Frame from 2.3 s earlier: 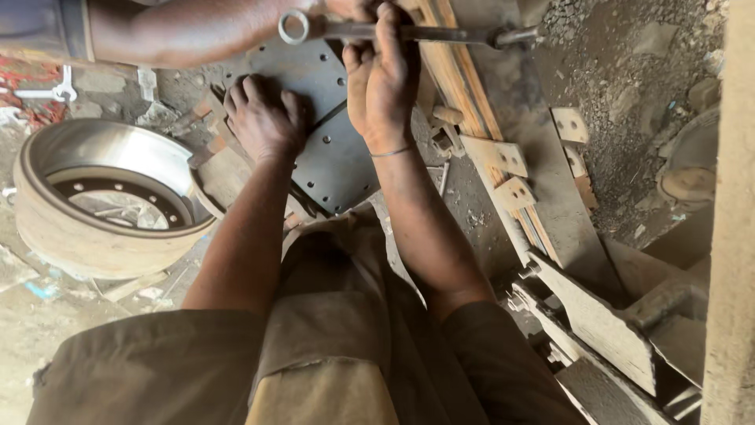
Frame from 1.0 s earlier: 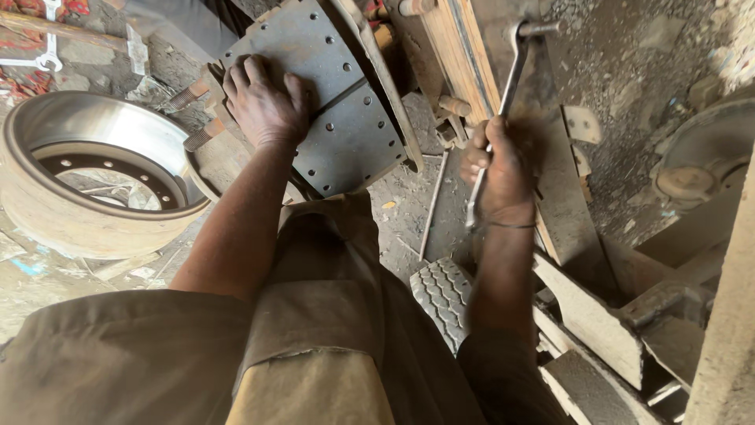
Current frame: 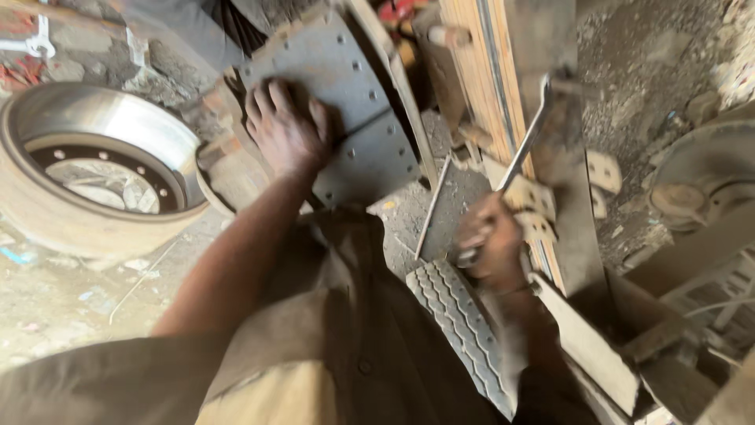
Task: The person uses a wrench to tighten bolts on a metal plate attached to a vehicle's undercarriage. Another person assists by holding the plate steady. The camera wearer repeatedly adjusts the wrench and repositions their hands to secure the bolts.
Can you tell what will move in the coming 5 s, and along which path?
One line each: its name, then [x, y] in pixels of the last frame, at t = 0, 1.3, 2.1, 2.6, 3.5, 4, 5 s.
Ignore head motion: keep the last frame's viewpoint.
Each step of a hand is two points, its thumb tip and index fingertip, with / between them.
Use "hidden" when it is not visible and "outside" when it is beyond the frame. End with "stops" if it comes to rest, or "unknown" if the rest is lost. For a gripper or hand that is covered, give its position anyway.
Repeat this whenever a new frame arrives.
long steel ring wrench: [511, 172] [512, 166] [455, 53] [462, 102] [518, 185] [508, 180] [477, 79]
right hand: [492, 190]/[479, 210] [508, 174]/[484, 180] outside [475, 106]/[441, 99] [522, 195]/[502, 216] [484, 214]/[473, 244] [461, 57]/[443, 40]

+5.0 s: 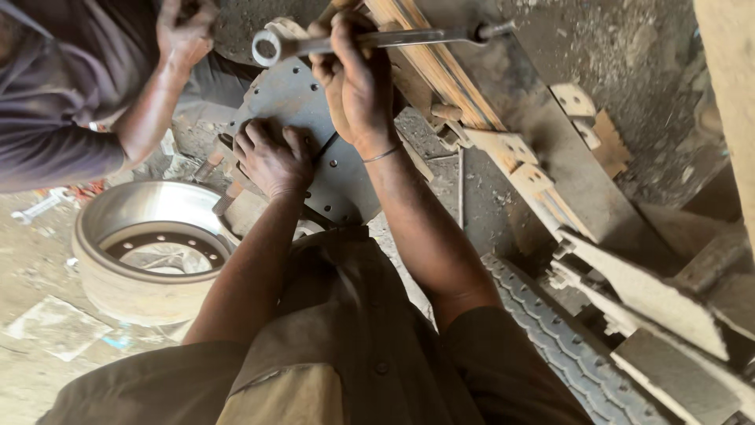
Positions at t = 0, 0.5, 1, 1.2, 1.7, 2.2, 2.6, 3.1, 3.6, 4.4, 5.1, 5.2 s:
long steel ring wrench: [375, 40] [468, 120] [459, 125] [430, 139] [310, 110] [320, 82] [344, 66] [380, 100] [309, 106] [410, 148] [379, 141] [383, 144]
left hand: [289, 128]/[261, 125] [283, 125]/[253, 118] [415, 178]/[400, 142] [449, 183]/[457, 188] [274, 137]/[283, 147] [327, 143]/[328, 130] [356, 86]/[370, 119] [392, 115]/[415, 128] [298, 142]/[312, 139] [411, 151]/[433, 176] [373, 152]/[394, 180] [373, 149]/[389, 179]
right hand: [348, 27]/[332, 21] [468, 149]/[452, 171] [440, 184]/[436, 207] [410, 202]/[403, 222] [241, 129]/[227, 144] [288, 196]/[286, 176] [363, 147]/[359, 145] [389, 165]/[381, 176] [254, 166]/[259, 164] [419, 201]/[419, 223] [374, 204]/[363, 211] [374, 206]/[362, 213]

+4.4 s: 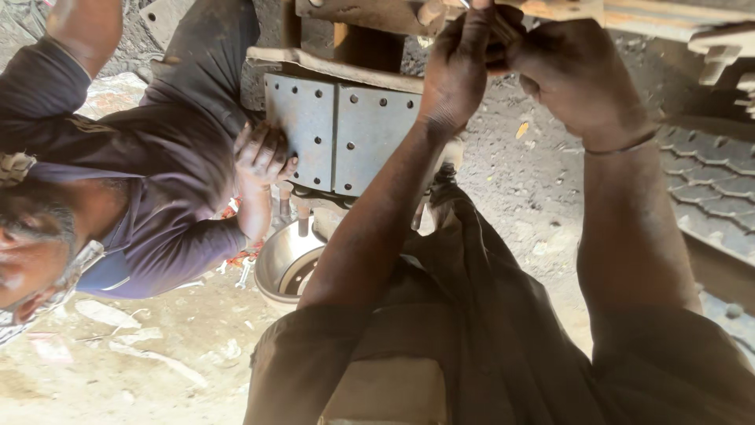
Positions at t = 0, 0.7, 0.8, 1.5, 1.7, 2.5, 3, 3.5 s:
long steel ring wrench: [470, 7] [435, 23] [440, 23] [432, 23] [430, 22] outside hidden hidden
left hand: [473, 4]/[511, 19] [435, 36]/[473, 51] [434, 34]/[467, 53] [493, 61]/[506, 32] [446, 65]/[455, 42] outside outside outside
right hand: [512, 54]/[528, 78] [468, 92]/[461, 108] [469, 94]/[462, 109] [465, 63]/[477, 70] [414, 92]/[423, 98] outside unknown

